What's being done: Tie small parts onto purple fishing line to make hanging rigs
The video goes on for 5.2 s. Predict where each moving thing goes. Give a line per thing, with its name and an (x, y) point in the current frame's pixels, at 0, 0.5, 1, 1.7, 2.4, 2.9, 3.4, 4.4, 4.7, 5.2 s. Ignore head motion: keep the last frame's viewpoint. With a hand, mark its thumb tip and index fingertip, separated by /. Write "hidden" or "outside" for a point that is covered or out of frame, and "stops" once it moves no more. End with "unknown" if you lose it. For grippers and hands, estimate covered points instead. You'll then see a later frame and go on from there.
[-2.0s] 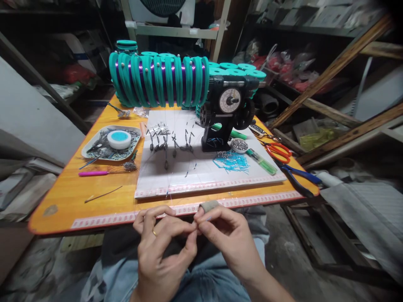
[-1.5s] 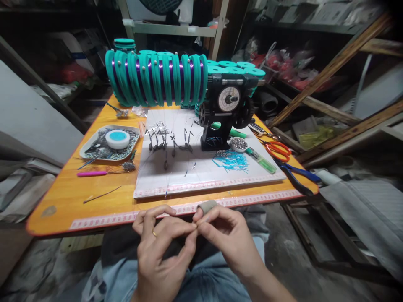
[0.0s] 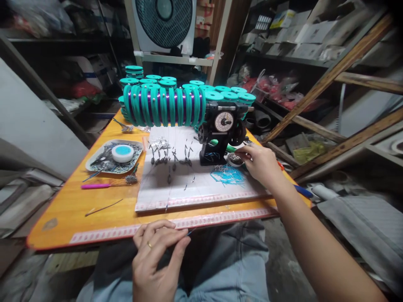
left hand: (180, 236)/(186, 237) (180, 236)/(186, 237) (181, 238)/(187, 240) (183, 239)/(190, 237) (174, 202)/(174, 206) (176, 201)/(176, 205) (180, 201)/(182, 203) (175, 207)/(181, 209) (177, 221)/(186, 224) (179, 236)/(180, 235)
right hand: (241, 154)/(234, 154) (225, 197)/(224, 194) (202, 228)/(205, 217) (195, 240)/(197, 232) (209, 206)/(207, 191) (209, 213)/(203, 197) (219, 213)/(212, 197) (214, 218)/(210, 198) (196, 224)/(189, 214) (189, 241)/(183, 242)

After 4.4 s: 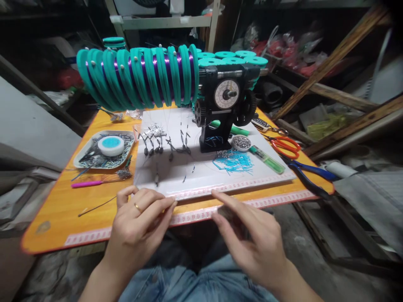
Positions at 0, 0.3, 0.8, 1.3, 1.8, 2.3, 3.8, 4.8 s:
purple fishing line: hidden hidden hidden hidden hidden hidden (208, 146) (197, 151)
small blue sleeve tube: hidden hidden hidden hidden hidden hidden (190, 220) (178, 215)
left hand: (171, 204)/(176, 207) (173, 221)/(183, 226) (176, 238)/(177, 237) (169, 241)/(161, 234) (162, 242)/(150, 236) (169, 237)/(170, 237) (191, 227)/(191, 232) (176, 218)/(177, 227)
right hand: (217, 215)/(211, 193) (195, 224)/(185, 214) (188, 244)/(180, 247) (178, 239)/(171, 243) (170, 233)/(154, 239) (175, 233)/(163, 238) (242, 230)/(227, 225) (194, 209)/(172, 204)

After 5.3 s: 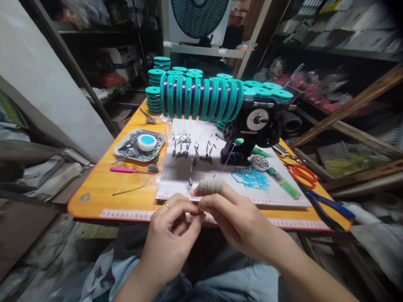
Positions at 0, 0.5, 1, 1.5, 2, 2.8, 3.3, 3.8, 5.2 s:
purple fishing line: (228, 159) (231, 162) (234, 165) (243, 158) (238, 171) (246, 177) (242, 160) (243, 172) (246, 173)
small blue sleeve tube: (206, 215) (208, 218) (214, 224) hidden hidden (239, 237) hidden hidden hidden
left hand: (198, 213)/(202, 220) (208, 219)/(207, 228) (209, 227)/(213, 234) (213, 228)/(225, 236) (234, 233)/(230, 236) (227, 238)/(239, 249) (219, 234)/(228, 244) (236, 233)/(222, 240) (242, 235)/(224, 244)
right hand: (213, 208)/(201, 211) (224, 212)/(218, 210) (233, 238)/(217, 240) (222, 205)/(212, 206) (240, 244)/(229, 243) (258, 252)/(245, 256) (229, 215)/(215, 213) (228, 245)/(230, 247) unknown

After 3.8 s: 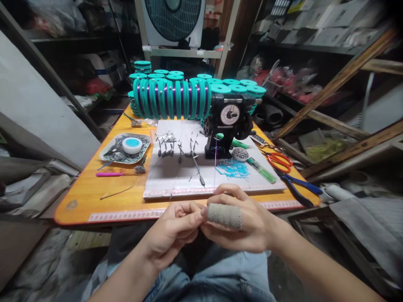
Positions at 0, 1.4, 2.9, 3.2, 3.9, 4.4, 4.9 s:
purple fishing line: (215, 163) (218, 163) (218, 154) (216, 163) (216, 161) (219, 154) (217, 163)
left hand: (209, 215)/(201, 225) (214, 216)/(202, 228) (205, 224)/(214, 230) (211, 219)/(204, 231) (208, 219)/(202, 231) (206, 227)/(217, 230) (208, 218)/(204, 231)

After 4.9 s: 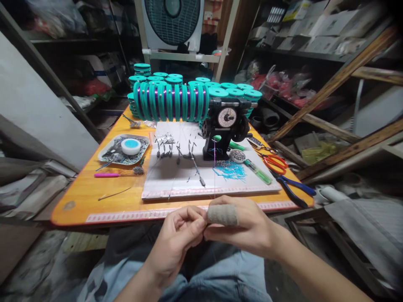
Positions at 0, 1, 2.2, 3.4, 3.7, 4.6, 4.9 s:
purple fishing line: (215, 164) (216, 156) (213, 160) (214, 152) (214, 155) (211, 156) (211, 157)
small metal swivel: hidden hidden (197, 214) (199, 203) (197, 203) stops
left hand: (206, 218)/(202, 231) (201, 226)/(212, 230) (192, 220)/(200, 223) (200, 204)/(204, 201) (196, 208)/(202, 204) (192, 207)/(199, 203) (191, 208)/(199, 203)
right hand: (207, 232)/(205, 228) (204, 201)/(198, 207) (207, 218)/(197, 213) (205, 206)/(201, 202) (205, 205)/(200, 202) (201, 206)/(197, 206) (202, 208)/(198, 208)

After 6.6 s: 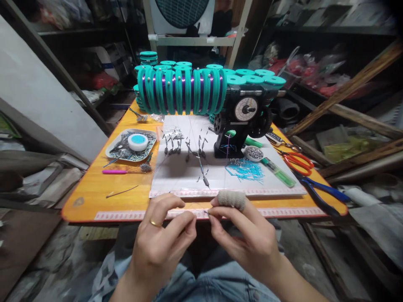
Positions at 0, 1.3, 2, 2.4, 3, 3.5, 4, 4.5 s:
purple fishing line: (227, 156) (223, 157) (225, 160) (225, 159) (215, 164) (210, 164) (215, 160) (215, 160)
small metal swivel: (206, 212) (200, 223) (201, 234) (203, 237) (177, 245) (170, 237) (180, 229) (183, 228)
thin wire needle tool: (122, 191) (122, 191) (122, 191) (122, 191) (122, 191) (130, 192) (137, 193) (139, 194)
left hand: (188, 217)/(197, 219) (190, 230)/(195, 235) (182, 233)/(190, 243) (196, 232)/(195, 242) (171, 226)/(170, 225) (131, 196)/(130, 199) (131, 200)/(133, 206) (131, 196)/(130, 203)
right hand: (215, 218)/(209, 216) (212, 226)/(203, 222) (216, 234)/(204, 233) (218, 235)/(207, 235) (194, 246)/(181, 246) (185, 236)/(172, 238) (188, 229)/(183, 231) (190, 230)/(186, 231)

